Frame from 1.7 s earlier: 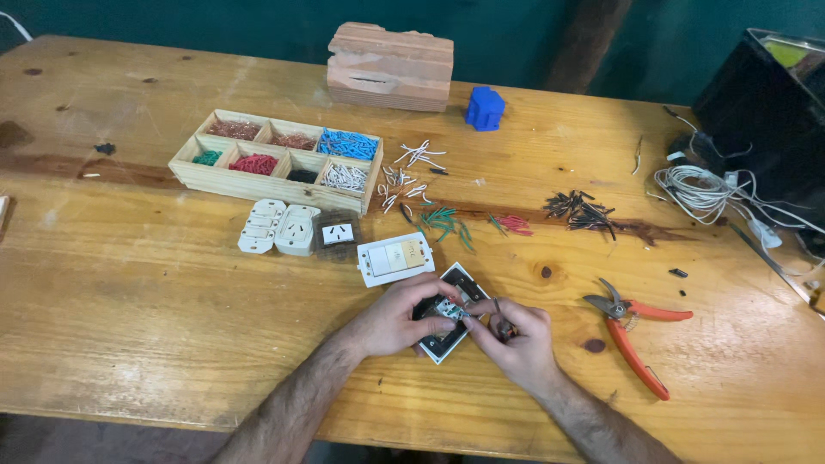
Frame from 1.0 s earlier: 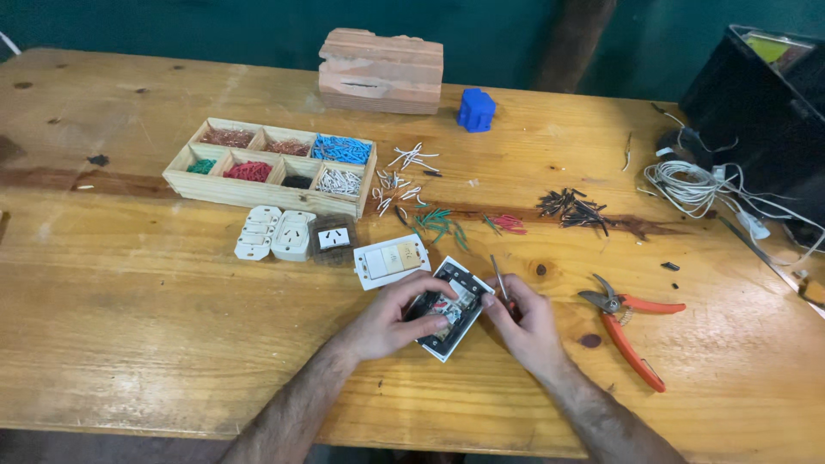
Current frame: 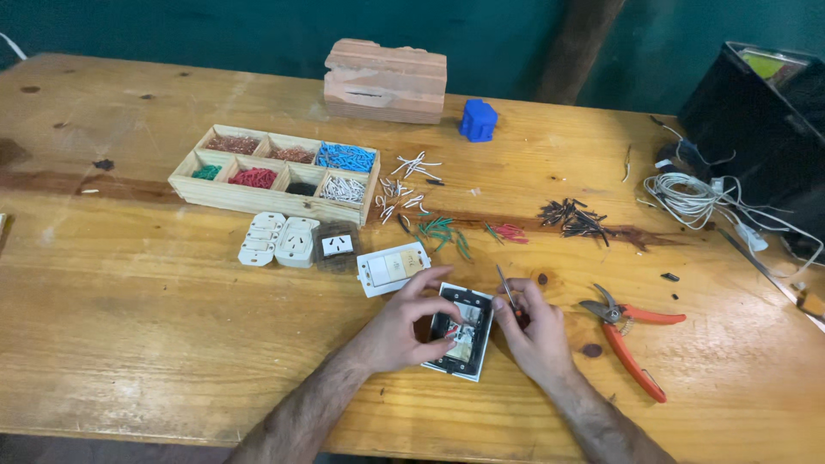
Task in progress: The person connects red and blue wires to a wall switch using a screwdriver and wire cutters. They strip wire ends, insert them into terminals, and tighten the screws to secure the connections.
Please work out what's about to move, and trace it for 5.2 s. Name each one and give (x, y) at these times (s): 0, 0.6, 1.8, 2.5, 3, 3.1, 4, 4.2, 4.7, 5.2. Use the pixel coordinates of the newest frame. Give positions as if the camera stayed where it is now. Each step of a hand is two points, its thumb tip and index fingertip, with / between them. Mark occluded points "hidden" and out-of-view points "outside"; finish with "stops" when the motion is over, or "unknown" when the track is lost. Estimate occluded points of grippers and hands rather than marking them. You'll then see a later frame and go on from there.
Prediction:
black-backed wall switch with wires: (459, 331) (456, 337) (462, 334) (467, 330) (501, 294) (521, 276) (555, 272) stops
orange-handled screwdriver: (513, 300) (510, 292) (554, 303) stops
white three-module wall switch: (393, 268) (393, 268) (393, 268) (393, 268) (393, 268) (393, 268) (405, 262) (401, 264) (414, 276) (449, 319)
left hand: (453, 345)/(458, 320) (453, 345)/(451, 321) (441, 322)/(449, 298) (450, 339)/(462, 303) (442, 320)/(451, 308) (442, 319)/(450, 313) (382, 273)/(390, 264) (397, 283)/(391, 255) (412, 294)/(409, 270) (431, 285)/(430, 281)
right hand: (499, 304)/(500, 291) (504, 303)/(507, 288) (484, 331)/(484, 315) (467, 336)/(466, 318) (508, 301)/(507, 280) (528, 281)/(528, 263) (565, 277)/(567, 261) (566, 275)/(569, 250) (529, 308)/(526, 306) (481, 309)/(480, 279)

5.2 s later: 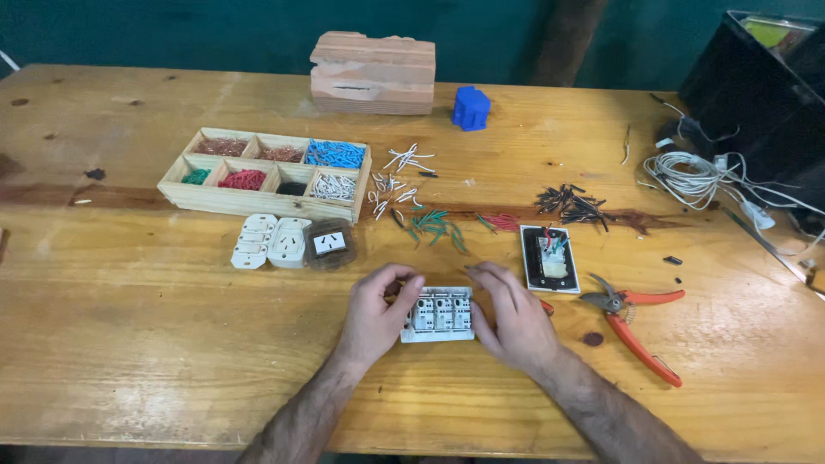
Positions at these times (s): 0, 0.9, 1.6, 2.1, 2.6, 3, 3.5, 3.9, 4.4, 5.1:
white three-module wall switch: (438, 314) (450, 282) (442, 303) (443, 310) (444, 311) (446, 322) stops
left hand: (422, 280)/(421, 276) (434, 297)/(422, 254) (442, 337)/(436, 260) (441, 343)/(435, 273) (443, 345)/(438, 277) (449, 362)/(441, 285) (445, 360)/(445, 280) (455, 358)/(441, 275) (416, 284)/(415, 269) (408, 279)/(410, 275)
right hand: (473, 302)/(470, 272) (473, 293)/(468, 246) (448, 338)/(452, 262) (449, 341)/(443, 271) (452, 343)/(447, 269) (451, 358)/(442, 279) (453, 356)/(450, 277) (454, 347)/(454, 275) (464, 314)/(458, 272) (460, 309)/(457, 297)

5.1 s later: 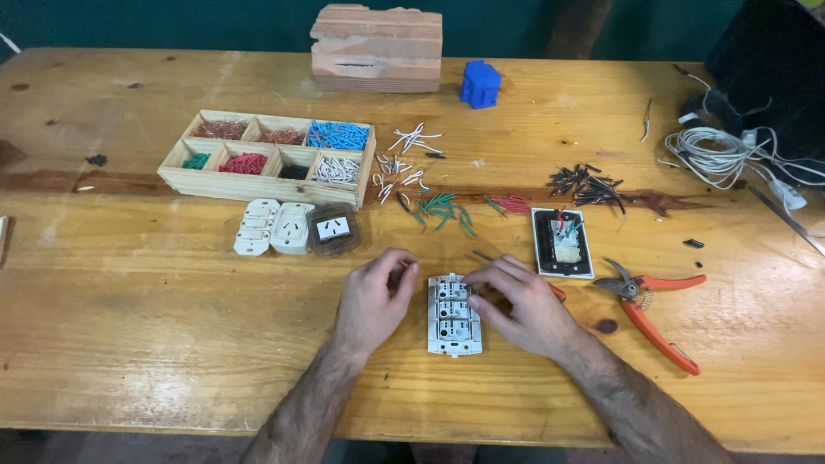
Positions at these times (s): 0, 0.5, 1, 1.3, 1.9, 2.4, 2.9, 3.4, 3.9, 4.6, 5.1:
short white wire piece: hidden hidden hidden hidden hidden (476, 252) (497, 260) (499, 256) (500, 264) (495, 282) (500, 272)
left hand: (415, 267)/(416, 262) (399, 220)/(404, 201) (386, 223)/(386, 195) (386, 216)/(389, 199) (387, 209)/(386, 211) (455, 249)/(473, 247) (484, 259)/(500, 251) (482, 258)/(490, 246) (485, 268)/(489, 252) (492, 275)/(503, 256) (490, 272)/(505, 258)
right hand: (468, 298)/(465, 286) (469, 297)/(463, 284) (474, 294)/(470, 287) (475, 293)/(469, 287) (475, 292)/(468, 288) (493, 270)/(493, 252) (500, 263)/(503, 258) (508, 260)/(510, 255) (510, 263)/(512, 263) (494, 283)/(496, 277) (499, 275)/(505, 271)

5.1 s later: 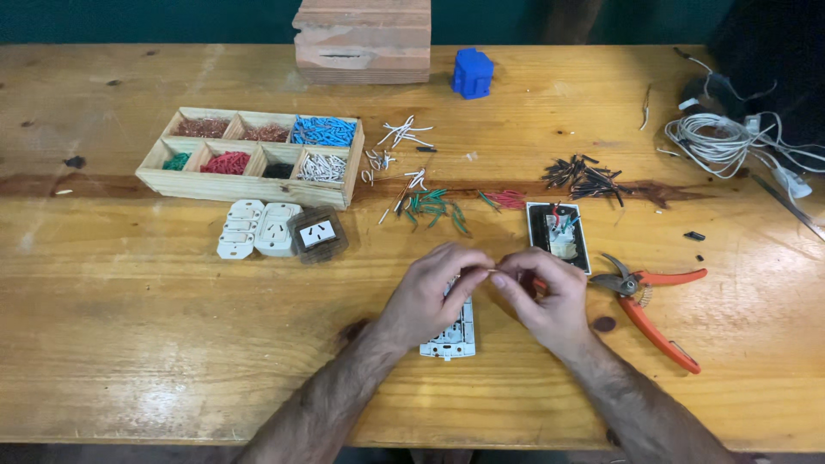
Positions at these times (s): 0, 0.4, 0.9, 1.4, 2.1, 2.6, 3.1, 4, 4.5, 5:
white three-module wall switch: (450, 322) (450, 322) (450, 322) (450, 322) (450, 322) (450, 322) (450, 322) (452, 314) (459, 282) (452, 264)
short white wire piece: (492, 271) (496, 269) (497, 264) (491, 267) (487, 267) (483, 269) (498, 252) (490, 263) (499, 254) (507, 247)
left hand: (482, 271)/(497, 256) (485, 266)/(495, 252) (480, 259)/(490, 245) (477, 265)/(484, 266) (474, 264)/(484, 255) (473, 266)/(481, 260) (442, 284)/(474, 263) (444, 344)/(453, 281) (451, 311)/(444, 261) (466, 320)/(447, 204)
right hand: (492, 274)/(498, 269) (498, 270)/(499, 271) (499, 267)/(500, 268) (492, 269)/(493, 269) (490, 275)/(485, 278) (483, 277)/(480, 274) (498, 261)/(496, 264) (489, 272)/(488, 273) (501, 261)/(496, 266) (509, 258)/(504, 259)

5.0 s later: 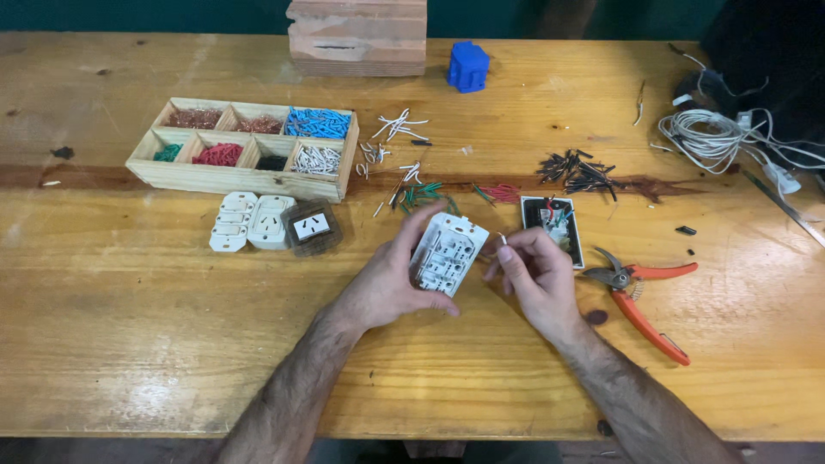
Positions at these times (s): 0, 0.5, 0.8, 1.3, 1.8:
short white wire piece: (503, 240) (489, 253) (488, 254) (485, 255) (502, 268)
left hand: (461, 312)/(443, 195) (468, 307)/(466, 219) (464, 307)/(463, 233) (463, 302)/(466, 232) (442, 282)/(436, 206)
right hand: (504, 251)/(500, 252) (485, 264)/(485, 259) (482, 263)/(482, 259) (480, 266)/(483, 260) (496, 278)/(495, 279)

